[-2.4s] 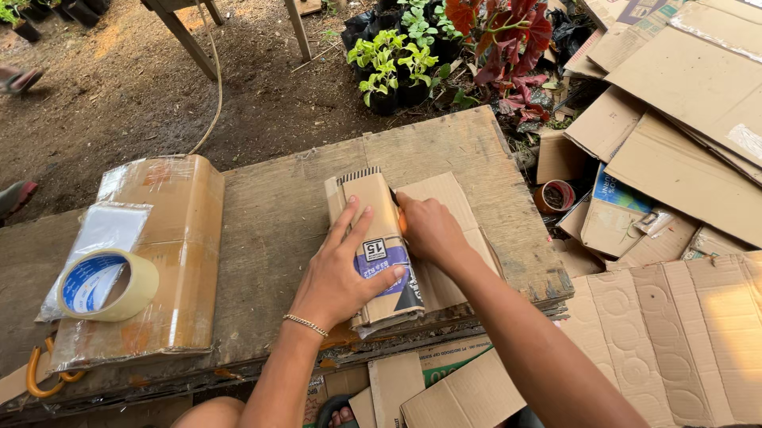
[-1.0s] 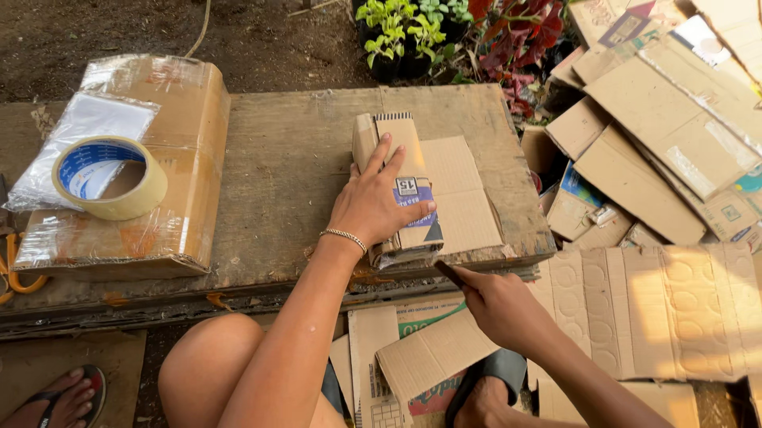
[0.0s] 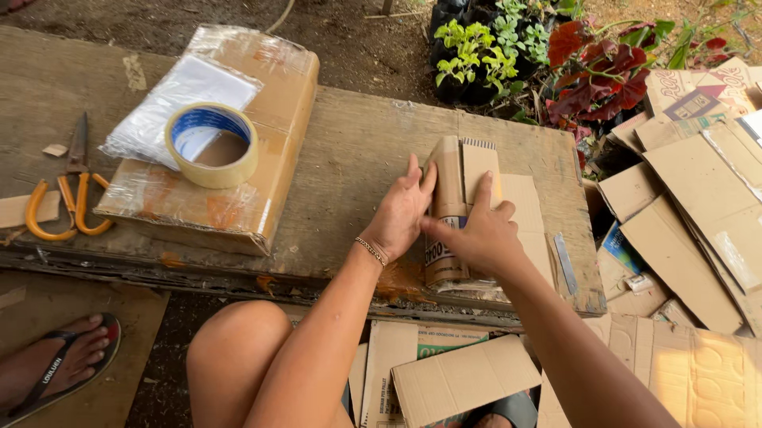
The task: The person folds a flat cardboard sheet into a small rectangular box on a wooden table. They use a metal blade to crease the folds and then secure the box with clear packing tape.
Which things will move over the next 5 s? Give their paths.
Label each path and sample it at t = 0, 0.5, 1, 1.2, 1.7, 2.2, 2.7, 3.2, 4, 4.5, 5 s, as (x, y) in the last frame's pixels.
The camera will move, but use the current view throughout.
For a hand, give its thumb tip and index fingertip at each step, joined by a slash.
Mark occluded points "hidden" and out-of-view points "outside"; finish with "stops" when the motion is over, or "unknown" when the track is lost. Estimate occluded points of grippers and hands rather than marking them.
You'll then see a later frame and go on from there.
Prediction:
folded cardboard box with purple print: (462, 214) (444, 205) (472, 214) (469, 216) (467, 209) (471, 211) (468, 214) (453, 211) (476, 223) stops
left hand: (414, 174)/(412, 160) (407, 192)/(428, 195) (471, 215)/(453, 188) (467, 214)/(450, 190) (470, 223)/(462, 197) (484, 223)/(462, 200) (475, 223)/(462, 203) (442, 222)/(453, 180) (454, 231)/(454, 187) (456, 204)/(456, 187) (450, 243)/(453, 222)
right hand: (423, 224)/(494, 173) (424, 221)/(485, 173) (483, 228)/(475, 215) (480, 231)/(470, 220) (471, 209)/(505, 183) (492, 212)/(507, 184) (499, 208)/(503, 230) (496, 217)/(486, 214) (496, 243)/(546, 185) (452, 250)/(473, 214) (564, 221)/(559, 194)

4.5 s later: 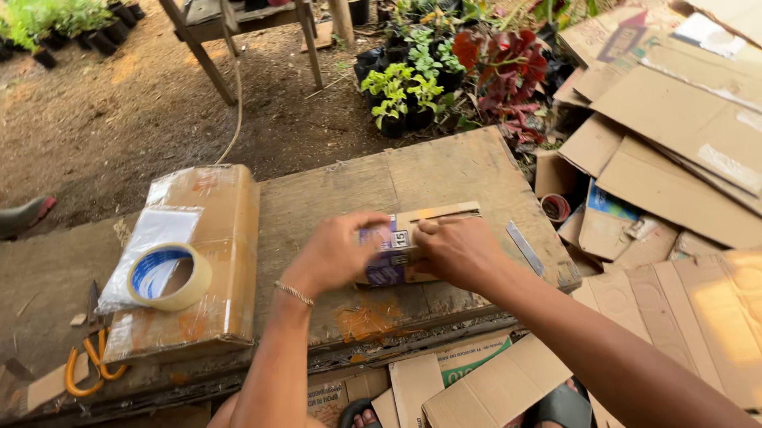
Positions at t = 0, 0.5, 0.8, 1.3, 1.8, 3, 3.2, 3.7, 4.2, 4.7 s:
folded cardboard box with purple print: (417, 244) (422, 241) (419, 239) (407, 257) (393, 265) (401, 235) (396, 233) stops
flat metal blade: (524, 247) (524, 247) (524, 247) (512, 280) (492, 289) (463, 222) (461, 203) (449, 212) (437, 215) (418, 246)
left hand: (390, 240)/(390, 223) (410, 272)/(404, 253) (413, 265)/(400, 238) (384, 287)/(386, 259) (359, 300)/(370, 284) (402, 273)/(393, 266) (407, 264)/(396, 260) (408, 259)/(396, 254) (411, 259)/(397, 256) (410, 259)/(383, 237)
right hand: (416, 276)/(424, 236) (495, 214)/(485, 191) (516, 305)/(527, 264) (483, 301)/(475, 302) (445, 309)/(435, 309) (456, 249)/(445, 254) (456, 234)/(445, 244) (441, 241)/(430, 252) (435, 240)/(425, 252) (418, 269)/(411, 281)

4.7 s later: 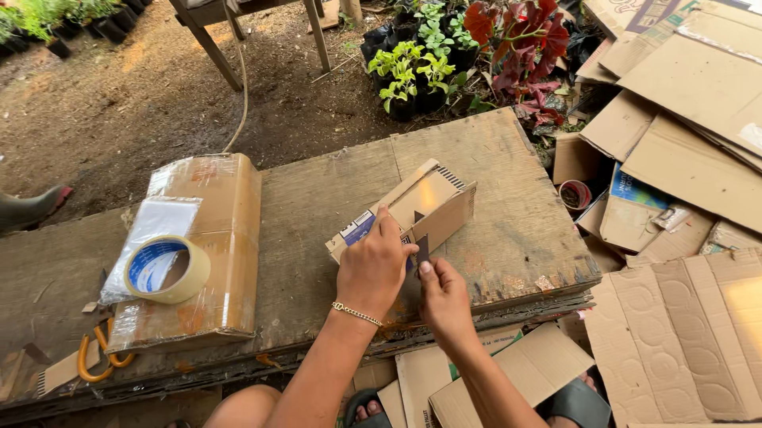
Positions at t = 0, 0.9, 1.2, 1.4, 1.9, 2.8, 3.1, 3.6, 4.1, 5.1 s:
folded cardboard box with purple print: (401, 219) (397, 219) (397, 217) (401, 219) (402, 219) (402, 224) (401, 223) (370, 227) (421, 259) (422, 243)
flat metal blade: (421, 238) (424, 265) hidden hidden hidden (504, 250) (516, 246) stops
narrow cardboard offcut strip: hidden hidden hidden hidden hidden hidden hidden (305, 200) (434, 414) outside
left hand: (415, 250)/(387, 227) (449, 244)/(410, 205) (431, 208)/(425, 198) (429, 232)/(428, 202) (434, 235)/(430, 201) (439, 234)/(421, 190) (434, 221)/(403, 173) (344, 192)/(334, 203) (447, 413)/(420, 405) (390, 283)/(385, 210)
right hand: (424, 260)/(417, 273) (409, 265)/(401, 268) (414, 260)/(403, 258) (414, 249)/(403, 245) (400, 262)/(386, 262) (525, 244)/(525, 239) (500, 244)/(524, 207) (407, 257)/(412, 222) (476, 261)/(439, 227) (476, 272)/(446, 197)

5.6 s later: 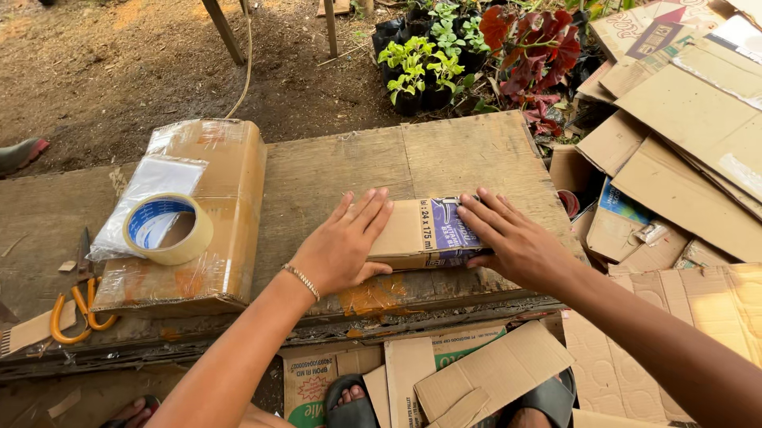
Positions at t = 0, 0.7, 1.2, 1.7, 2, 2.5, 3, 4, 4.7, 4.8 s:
folded cardboard box with purple print: (419, 233) (411, 235) (407, 237) (406, 238) (408, 237) (438, 234) (440, 234) (415, 240) stops
roll of clear packing tape: (168, 228) (168, 228) (168, 228) (168, 228) (168, 228) (168, 228) (245, 167) (441, 185) (402, 144) (412, 142)
left hand: (390, 273)/(387, 202) (390, 269)/(399, 235) (379, 281)/(375, 199) (383, 288)/(377, 203) (407, 286)/(384, 203) (443, 254)/(434, 208) (446, 260)/(445, 242) (411, 195)/(422, 133) (445, 157)/(414, 155) (462, 157)/(414, 148)
right hand: (469, 265)/(461, 207) (423, 277)/(427, 193) (438, 275)/(417, 207) (438, 277)/(413, 214) (439, 273)/(418, 214) (340, 212)/(319, 184) (310, 185)/(299, 168) (483, 153)/(459, 165) (436, 189)/(428, 177) (438, 191)/(432, 185)

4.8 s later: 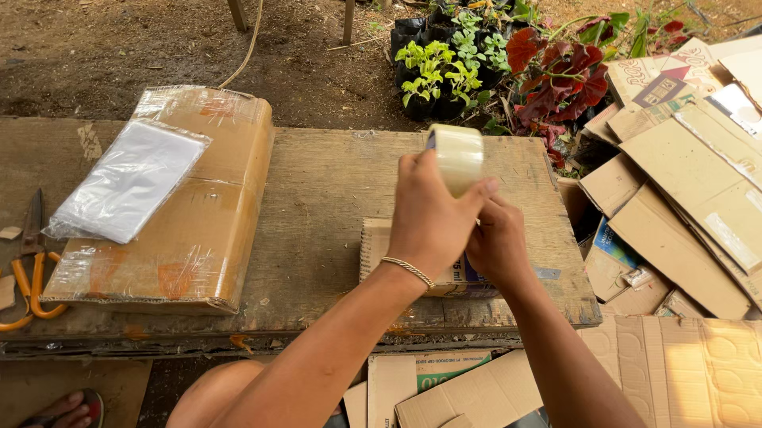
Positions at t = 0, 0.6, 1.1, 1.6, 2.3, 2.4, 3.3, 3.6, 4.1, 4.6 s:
roll of clear packing tape: (455, 158) (429, 173) (423, 191) (476, 222) (465, 200) (463, 209) (447, 255) (466, 284) (463, 264) (464, 270)
left hand: (504, 183)/(448, 162) (431, 209)/(423, 148) (415, 169)/(415, 157) (448, 178)/(442, 183) (444, 175)/(447, 184) (453, 189)/(454, 196) (455, 200)/(442, 199) (466, 210)/(448, 208) (455, 235)/(421, 232) (472, 209)/(474, 229)
right hand: (458, 211)/(453, 203) (447, 210)/(441, 191) (438, 228)/(440, 207) (509, 212)/(495, 220) (471, 230)/(465, 210) (467, 236)/(461, 231) (432, 302)/(439, 278) (457, 328)/(471, 302) (455, 304)/(460, 292) (452, 307)/(456, 288)

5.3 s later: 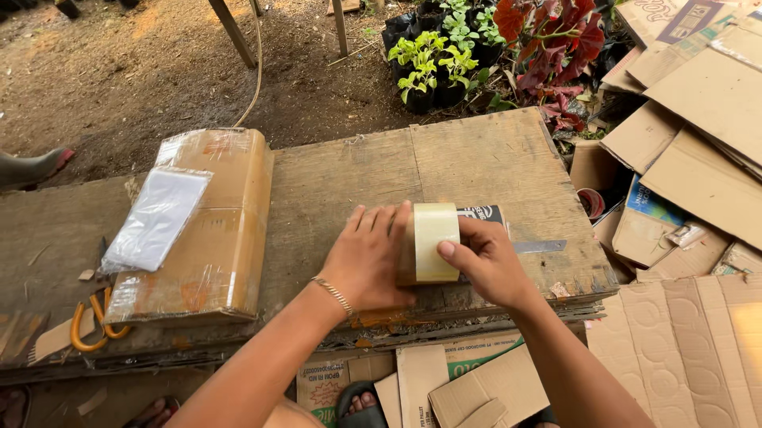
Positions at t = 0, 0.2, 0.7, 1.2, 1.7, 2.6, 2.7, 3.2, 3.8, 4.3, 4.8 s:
folded cardboard box with purple print: (423, 244) (425, 246) (432, 242) (432, 245) (419, 247) (436, 271) (439, 268) (444, 270) (448, 284) (435, 254) (433, 249)
roll of clear packing tape: (436, 243) (438, 240) (460, 298) (454, 311) (439, 246) (460, 270) (468, 288) (462, 338) (473, 323) (455, 255) (454, 252)
left hand: (405, 301)/(401, 207) (414, 285)/(406, 210) (425, 286)/(405, 209) (426, 285)/(406, 207) (408, 254)/(402, 226) (441, 326)/(416, 225) (440, 316)/(416, 222) (435, 309)/(415, 222) (430, 303)/(422, 245) (427, 301)/(405, 211) (425, 294)/(405, 215)
right hand: (444, 245)/(430, 230) (445, 239)/(427, 227) (473, 288)/(454, 292) (466, 301)/(448, 311) (438, 212)/(432, 221) (472, 256)/(455, 255) (478, 273)/(461, 274) (473, 327)/(460, 324) (475, 301)/(464, 304) (446, 202)/(437, 243) (470, 231)/(454, 242)

